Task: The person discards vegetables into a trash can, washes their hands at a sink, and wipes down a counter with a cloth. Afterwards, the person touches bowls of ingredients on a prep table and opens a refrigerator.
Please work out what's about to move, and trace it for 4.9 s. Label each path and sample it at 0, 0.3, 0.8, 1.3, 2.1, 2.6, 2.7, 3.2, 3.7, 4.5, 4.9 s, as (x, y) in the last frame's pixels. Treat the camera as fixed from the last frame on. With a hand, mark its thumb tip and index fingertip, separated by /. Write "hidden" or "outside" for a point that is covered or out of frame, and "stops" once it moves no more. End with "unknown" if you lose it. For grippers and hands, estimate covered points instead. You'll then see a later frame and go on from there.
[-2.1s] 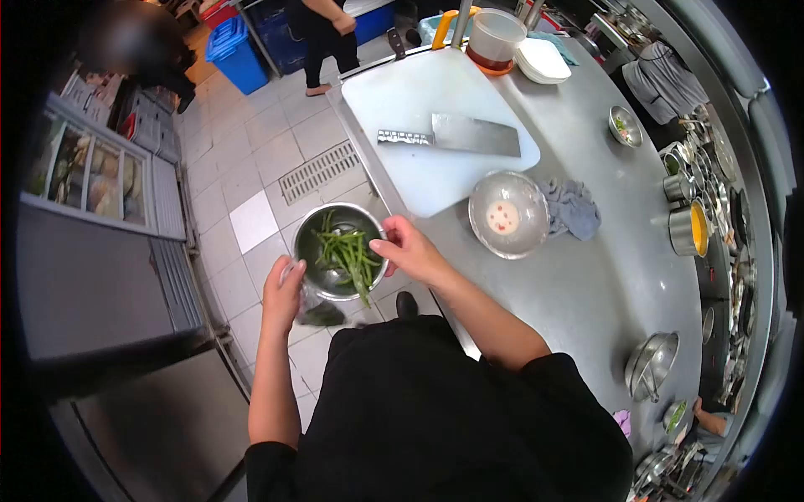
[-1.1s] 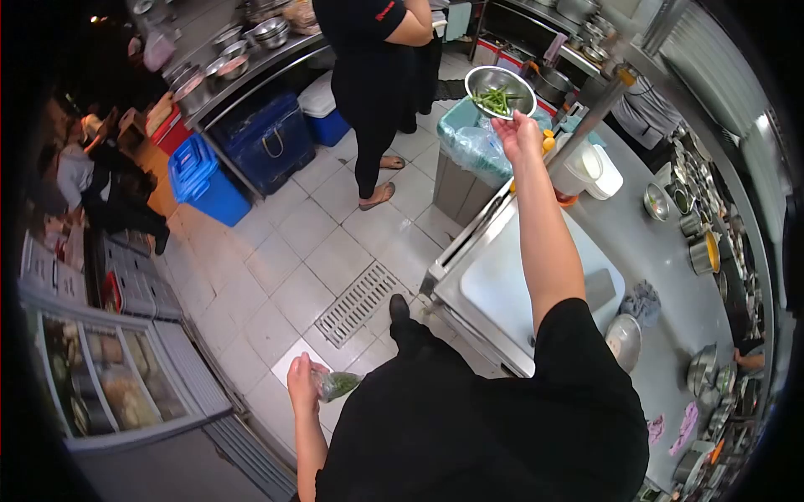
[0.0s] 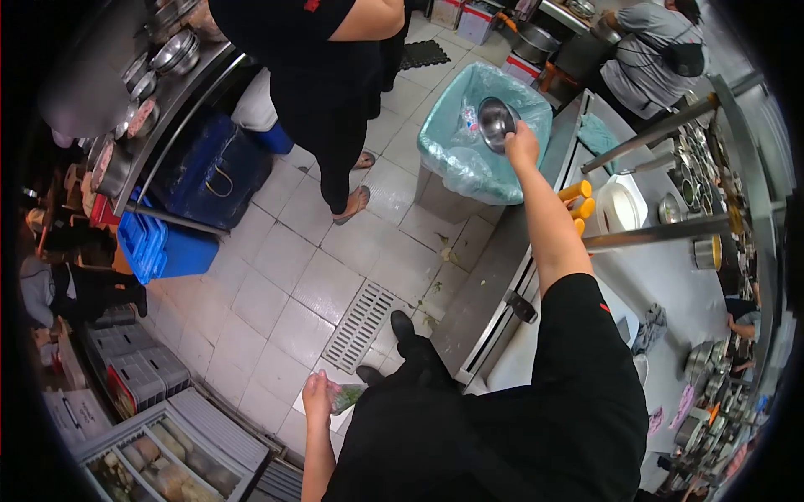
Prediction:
small steel bowl: (499, 125) (498, 161) (575, 444) (633, 401) (530, 437) (239, 464) (222, 455) (171, 417) (162, 455) (200, 463) (194, 449)
clear plastic bag of greens: (344, 398) (344, 400) (381, 438) (433, 466) outside outside outside outside outside outside outside
wide steel strainer bowl: (641, 370) (641, 370) (641, 370) (641, 370) (506, 396) (240, 444) (225, 438) (184, 415) (168, 461) (203, 464) (194, 453)
glass refrigerator door: (163, 467) (163, 467) (163, 467) (163, 467) (163, 467) (163, 467) (163, 467) outside hidden hidden hidden
left hand: (320, 368)/(328, 380) (328, 367)/(332, 378) (377, 404)/(375, 413) (422, 443)/(422, 448) (309, 500)/(320, 499) outside/(230, 500) outside/(223, 499) unknown
right hand: (514, 129)/(516, 128) (527, 174)/(534, 176) (582, 463)/(585, 465) (635, 416)/(635, 419) (540, 451)/(540, 444) (259, 473)/(257, 466) (241, 464)/(238, 456) (178, 416)/(178, 413) (165, 451)/(166, 446) (205, 462)/(207, 457) (199, 447)/(202, 441)

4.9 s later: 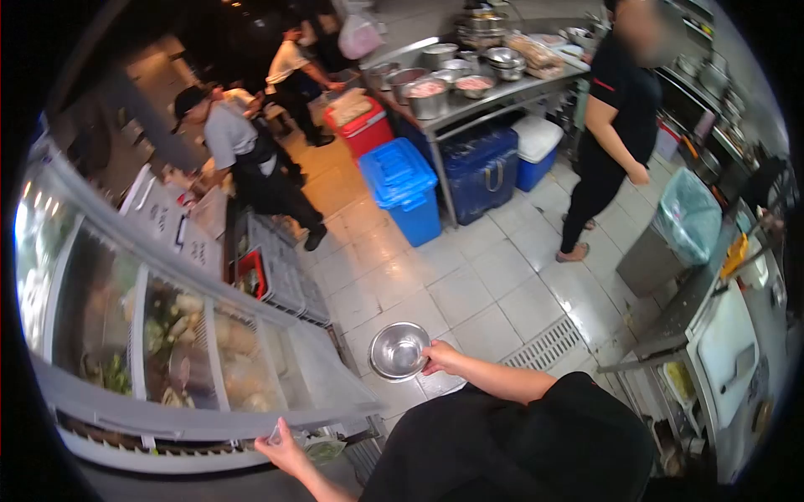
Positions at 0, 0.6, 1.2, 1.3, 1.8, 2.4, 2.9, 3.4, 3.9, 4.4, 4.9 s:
small steel bowl: (401, 350) (557, 304) (569, 298) (542, 303) (436, 328) (370, 337) (358, 339) (358, 342) (376, 357) (392, 347) (417, 326)
clear plastic bag of greens: (322, 449) (354, 411) (350, 407) (342, 411) (391, 423) (377, 394) (374, 387) (374, 390) (381, 405) (371, 446) (388, 455)
wide steel strainer bowl: (387, 358) (542, 300) (555, 293) (527, 302) (418, 338) (399, 329) (389, 331) (388, 331) (406, 351) (388, 365) (408, 344)
glass refrigerator door: (157, 333) (255, 321) (233, 318) (225, 327) (121, 292) stops
left hand: (279, 418)/(265, 429) (315, 369)/(296, 379) (311, 372)/(300, 378) (304, 375)/(297, 382) (380, 364)/(374, 365) (352, 352)/(350, 346) (343, 357)/(343, 353) (344, 360)/(341, 353) (353, 372)/(349, 365) (354, 414)/(333, 408) (390, 444)/(367, 421)
right hand: (421, 348)/(421, 347) (566, 316)/(565, 319) (573, 312)/(572, 312) (551, 317)/(551, 316) (461, 327)/(457, 322) (602, 277)/(616, 265) (597, 294)/(604, 286) (562, 334)/(561, 341) (407, 341)/(404, 338) (411, 331)/(414, 322) (439, 318)/(441, 311)

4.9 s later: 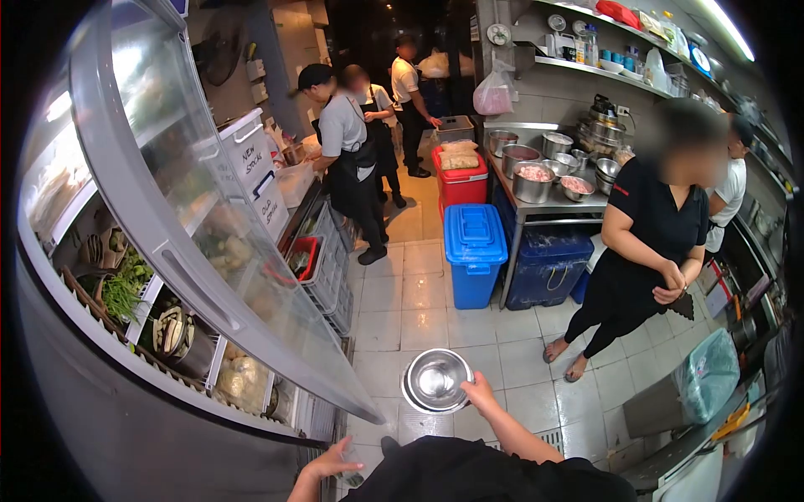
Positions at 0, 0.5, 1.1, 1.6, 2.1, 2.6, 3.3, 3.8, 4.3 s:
small steel bowl: (440, 379) (449, 384) (448, 371) (423, 365) (432, 384) (514, 425) (600, 457) (520, 440) (565, 439)
clear plastic bag of greens: (352, 474) (344, 477) (220, 385) (143, 218) hidden hidden hidden hidden hidden
wide steel strainer bowl: (422, 390) (434, 397) (438, 384) (409, 376) (418, 388) (499, 427) (587, 455) (503, 444) (550, 433)
glass refrigerator door: (201, 207) (201, 207) (201, 207) (201, 207) (201, 207) (201, 207) (262, 292) (228, 289) (253, 293)
left hand: (361, 465)/(350, 437) (342, 464)/(342, 462) (190, 361)/(192, 347) (121, 192)/(128, 187) (165, 203)/(163, 202) unknown
right hand: (462, 382)/(465, 376) (472, 388)/(475, 381) (466, 378)/(469, 368) (438, 378)/(443, 371) (448, 398)/(455, 393) unknown

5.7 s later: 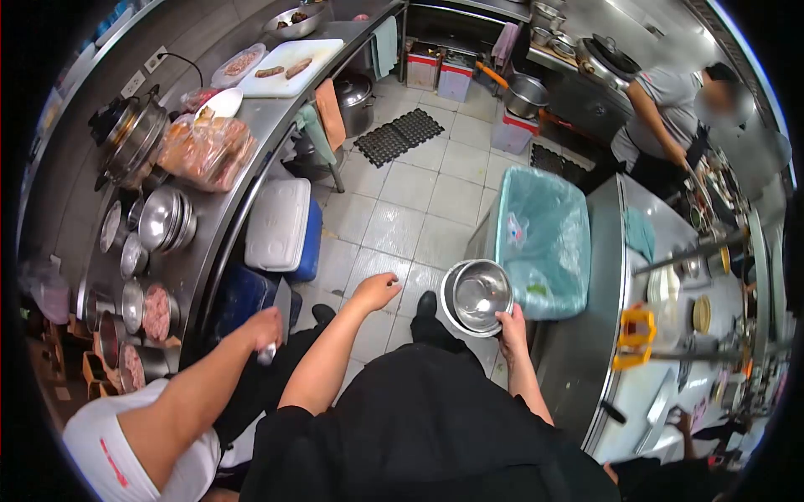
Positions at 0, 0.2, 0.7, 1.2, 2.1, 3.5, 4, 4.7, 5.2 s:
small steel bowl: (481, 296) (477, 226) (443, 107) (446, 53) (337, 6) (328, 30) stops
wide steel strainer bowl: (460, 302) (454, 242) (433, 133) (442, 78) (369, 15) (336, 37) stops
left hand: (398, 287)/(392, 279) (381, 259)/(375, 257) (362, 206)/(358, 212) (422, 25)/(418, 30) outside (329, 18)/(329, 21) outside/(316, 1) outside outside/(341, 1)
right hand: (497, 310)/(500, 298) (499, 230)/(501, 221) (462, 95)/(463, 92) (458, 42)/(458, 43) outside (321, 3)/(319, 4) outside outside outside/(311, 1)

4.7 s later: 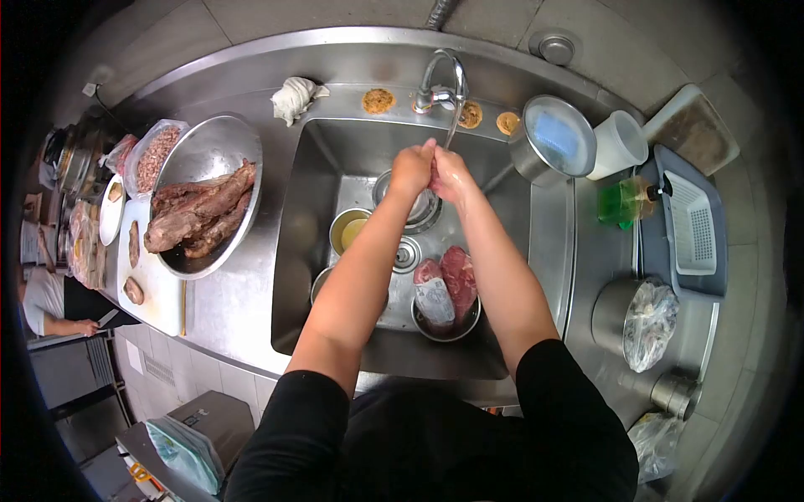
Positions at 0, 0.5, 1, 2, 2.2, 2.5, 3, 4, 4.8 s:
chrome faucet handle: (436, 97) (444, 102) (411, 114) hidden hidden hidden hidden hidden hidden
left hand: (429, 140)/(431, 159) (329, 279)/(325, 268) (222, 404)/(217, 395) (246, 491)/(254, 492) (242, 490)/(249, 491) (215, 484)/(218, 482) (172, 471)/(171, 469) (113, 417)/(115, 417) (103, 441)/(105, 441)
right hand: (432, 140)/(430, 153) (449, 110)/(451, 113) (420, 224)/(428, 224) (239, 381)/(238, 375) (176, 417)/(176, 414) (139, 458)/(139, 457) (139, 435)/(142, 435) (95, 375)/(97, 373) (103, 377)/(104, 375)

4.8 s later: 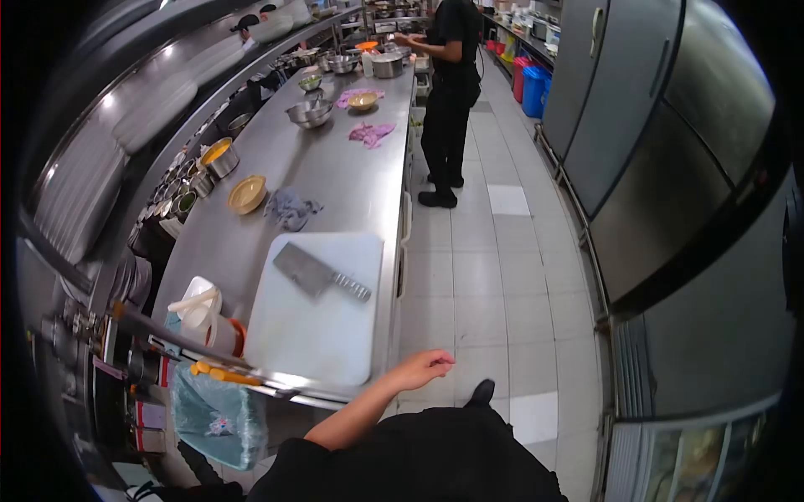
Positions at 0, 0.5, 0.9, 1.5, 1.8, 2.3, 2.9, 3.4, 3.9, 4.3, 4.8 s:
left hand: (449, 366)/(453, 361) (467, 238)/(465, 239) (462, 149)/(461, 152) (467, 142)/(466, 148) (472, 137)/(472, 144) (464, 156)/(464, 162) (468, 176)/(467, 183) (480, 174)/(477, 180) (492, 172)/(489, 179) (498, 176)/(495, 182) (513, 194)/(516, 200)
right hand: (523, 459)/(521, 463) (582, 219)/(579, 220) (551, 269)/(552, 274) (523, 147)/(524, 151) (511, 122)/(511, 125) (520, 152)/(521, 157) (502, 135)/(501, 140) (511, 137)/(512, 143) (506, 138)/(507, 143) (507, 144)/(508, 147) (498, 146)/(496, 148)

